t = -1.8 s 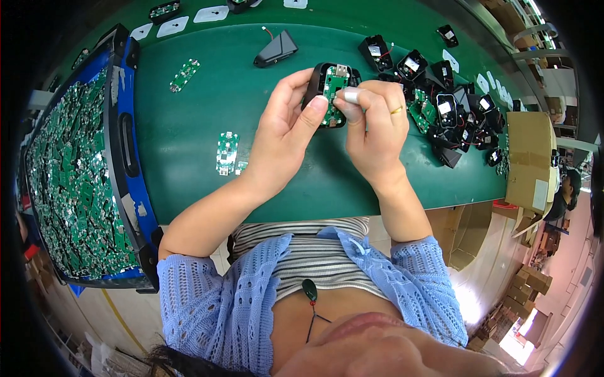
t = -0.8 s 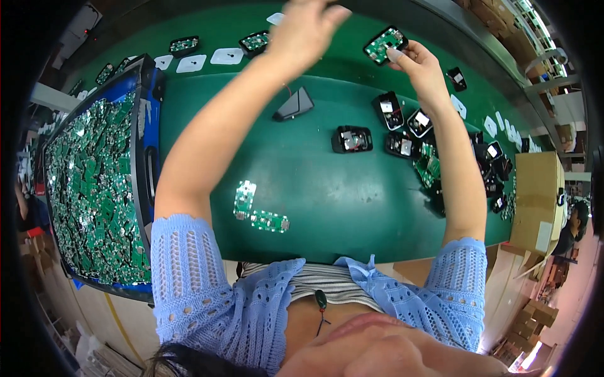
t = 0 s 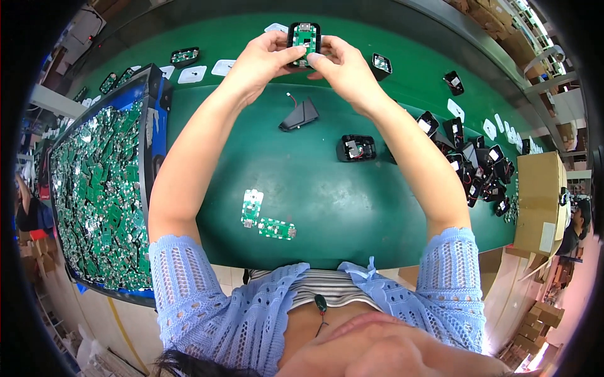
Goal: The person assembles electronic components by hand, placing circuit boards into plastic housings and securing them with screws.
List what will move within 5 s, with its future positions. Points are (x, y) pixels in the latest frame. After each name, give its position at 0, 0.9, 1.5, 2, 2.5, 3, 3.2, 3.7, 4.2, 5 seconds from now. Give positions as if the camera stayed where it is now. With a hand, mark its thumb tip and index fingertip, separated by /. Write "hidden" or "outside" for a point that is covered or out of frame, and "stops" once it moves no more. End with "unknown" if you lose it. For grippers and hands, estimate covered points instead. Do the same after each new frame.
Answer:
black housing with fitted circuit board: (304, 44) (289, 64) (289, 64) (289, 64) (289, 64) (289, 64) (289, 64) (289, 64) (289, 64) hidden
black plastic housing with wires: (300, 116) (300, 116) (295, 103) (265, 115) (300, 135) (309, 146) (315, 150) (314, 166) (314, 173) (309, 171)
green circuit board: (277, 229) (277, 229) (277, 229) (270, 230) (324, 222) (329, 222) (333, 206) (319, 164) (325, 165) (322, 160)
left hand: (304, 42)/(302, 41) (292, 37)/(277, 27) (286, 70)/(291, 65) (247, 101)/(272, 101) (296, 131)/(299, 121) (304, 140)/(306, 127) (309, 144)/(312, 131) (316, 153)/(321, 140) (326, 162)/(329, 152) (324, 170)/(325, 159)
right hand: (306, 53)/(312, 41) (290, 100)/(290, 74) (305, 83)/(303, 82) (285, 230)/(272, 218) (332, 211)/(331, 194) (345, 221)/(349, 205) (354, 203)/(355, 193) (343, 161)/(343, 155) (343, 167)/(351, 153) (342, 175)/(345, 168)

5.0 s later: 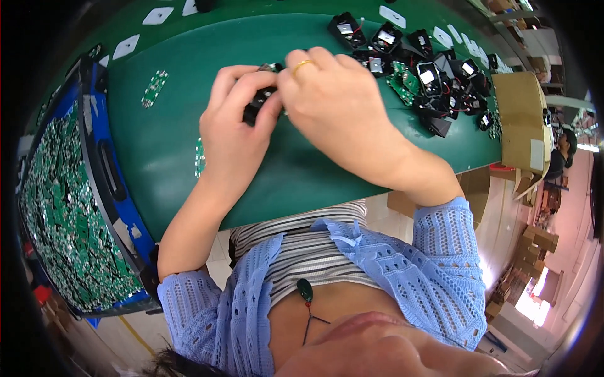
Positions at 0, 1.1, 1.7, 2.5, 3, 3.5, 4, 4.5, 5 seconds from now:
green circuit board: (272, 75) (277, 81) (275, 85) (280, 88) (279, 90) (289, 96) (287, 96) (282, 94) (280, 91)
left hand: (279, 92)/(276, 78) (282, 89)/(280, 81) (274, 92)/(267, 56) (273, 98)/(276, 56) (279, 99)/(279, 60) (286, 103)/(289, 66) (285, 101)/(289, 62) (281, 94)/(280, 61) (277, 95)/(276, 58)
right hand: (301, 94)/(303, 84) (294, 90)/(296, 83) (300, 87)/(304, 75) (304, 94)/(304, 82) (302, 96)/(300, 86) (309, 98)/(314, 93) (308, 97)/(313, 91) (299, 93)/(298, 84) (301, 94)/(306, 87)

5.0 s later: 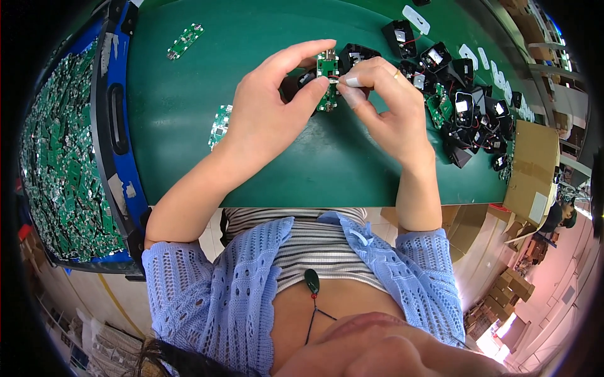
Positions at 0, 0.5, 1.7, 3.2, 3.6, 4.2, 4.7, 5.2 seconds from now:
black plastic housing with wires: (300, 86) (301, 87) (325, 73) (310, 65) (321, 77) (335, 74) (325, 62) (337, 43)
green circuit board: (327, 80) (328, 80) (325, 69) (305, 70) (315, 85) (336, 74) (335, 63) (341, 42)
left hand: (321, 82)/(331, 45) (322, 87)/(332, 51) (330, 69)/(322, 33) (311, 63)/(311, 43) (318, 73)/(316, 51) (313, 55)/(330, 47) (329, 64)/(329, 40) (340, 41)/(338, 21)
right hand: (345, 89)/(353, 83) (342, 91)/(351, 91) (351, 70)/(368, 47) (332, 89)/(347, 64) (323, 93)/(331, 78) (350, 85)/(351, 71) (346, 82)/(344, 63) (354, 58)/(352, 35)

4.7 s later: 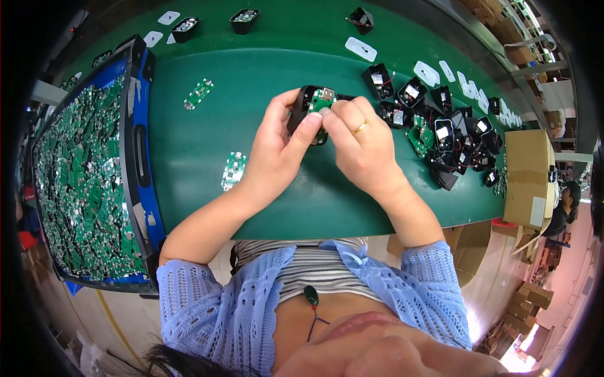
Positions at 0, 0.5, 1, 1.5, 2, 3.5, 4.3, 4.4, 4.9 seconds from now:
black plastic housing with wires: (312, 113) (321, 96) (302, 23) (304, 28) (301, 20) hidden hidden hidden hidden
green circuit board: (320, 113) (324, 95) (302, 22) (306, 26) (301, 19) hidden hidden hidden hidden
black plastic housing with wires: (361, 20) (361, 20) (354, 21) (361, 20) (332, 57) (219, 60) (288, 94) (290, 94) (301, 100)
green circuit board: (234, 171) (234, 171) (234, 171) (234, 171) (234, 171) (234, 171) (290, 125) (287, 129) (300, 108)
left hand: (315, 115)/(314, 93) (322, 95)/(320, 76) (301, 13)/(296, 13) (303, 21)/(294, 23) (304, 14)/(299, 16) (213, 45)/(221, 37) (275, 94)/(287, 91) (276, 96)/(289, 92) (288, 99)/(298, 88)
right hand: (331, 128)/(326, 113) (336, 107)/(331, 87) (365, 18)/(381, 13) (376, 17)/(373, 14) (330, 36)/(334, 27) (268, 143)/(247, 134) (330, 125)/(337, 100) (329, 126)/(338, 99) (332, 110)/(341, 83)

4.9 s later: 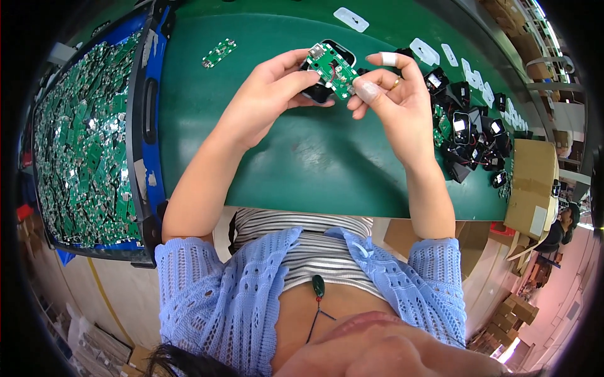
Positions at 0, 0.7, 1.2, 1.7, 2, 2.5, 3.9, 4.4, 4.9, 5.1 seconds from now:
black plastic housing with wires: (326, 71) (310, 98) (304, 95) (313, 90) (315, 91) (318, 94) (322, 78) (334, 89) (346, 88) (341, 86)
green circuit board: (333, 71) (336, 93) (334, 83) (339, 87) (334, 84) (336, 84) (348, 82) (349, 91) (350, 88) (345, 82)
left hand: (318, 63)/(327, 57) (333, 86)/(334, 81) (329, 83)/(334, 72) (337, 96)/(335, 74) (333, 93)/(329, 58) (332, 97)/(331, 63) (316, 63)/(332, 60) (332, 82)/(338, 69) (337, 85)/(341, 65) (340, 85)/(344, 62)
right hand: (362, 80)/(372, 57) (338, 98)/(344, 81) (350, 88)/(354, 81) (348, 83)/(355, 76) (354, 94)/(359, 86) (352, 97)/(357, 86) (364, 85)/(379, 65) (350, 99)/(359, 91) (350, 92)/(363, 87) (343, 90)/(353, 84)

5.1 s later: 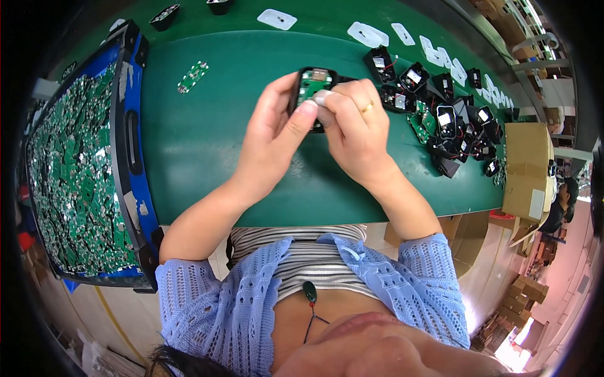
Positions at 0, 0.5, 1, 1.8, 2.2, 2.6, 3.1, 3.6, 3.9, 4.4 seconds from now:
black plastic housing with wires: (313, 98) (338, 47) (280, 26) (181, 14) stops
green circuit board: (314, 95) (339, 47) (281, 24) (180, 10) stops
bunch of green circuit boards: hidden hidden hidden (95, 156) (101, 141) (110, 129) (116, 116) (103, 112) (92, 100) (192, 72)
left hand: (308, 101)/(312, 74) (352, 38)/(351, 34) outside (70, 202)/(59, 213) (79, 153)/(62, 157) (87, 143)/(64, 147) (91, 120)/(73, 129) (76, 112)/(73, 109) (64, 89)/(57, 85) (183, 67)/(167, 37)
right hand: (314, 103)/(322, 96) (358, 51)/(364, 34) outside (99, 96)/(117, 62) (92, 103)/(110, 70) (90, 116)/(109, 84) (81, 113)/(106, 87) (72, 103)/(90, 97) (66, 73)/(81, 69) (189, 40)/(201, 29)

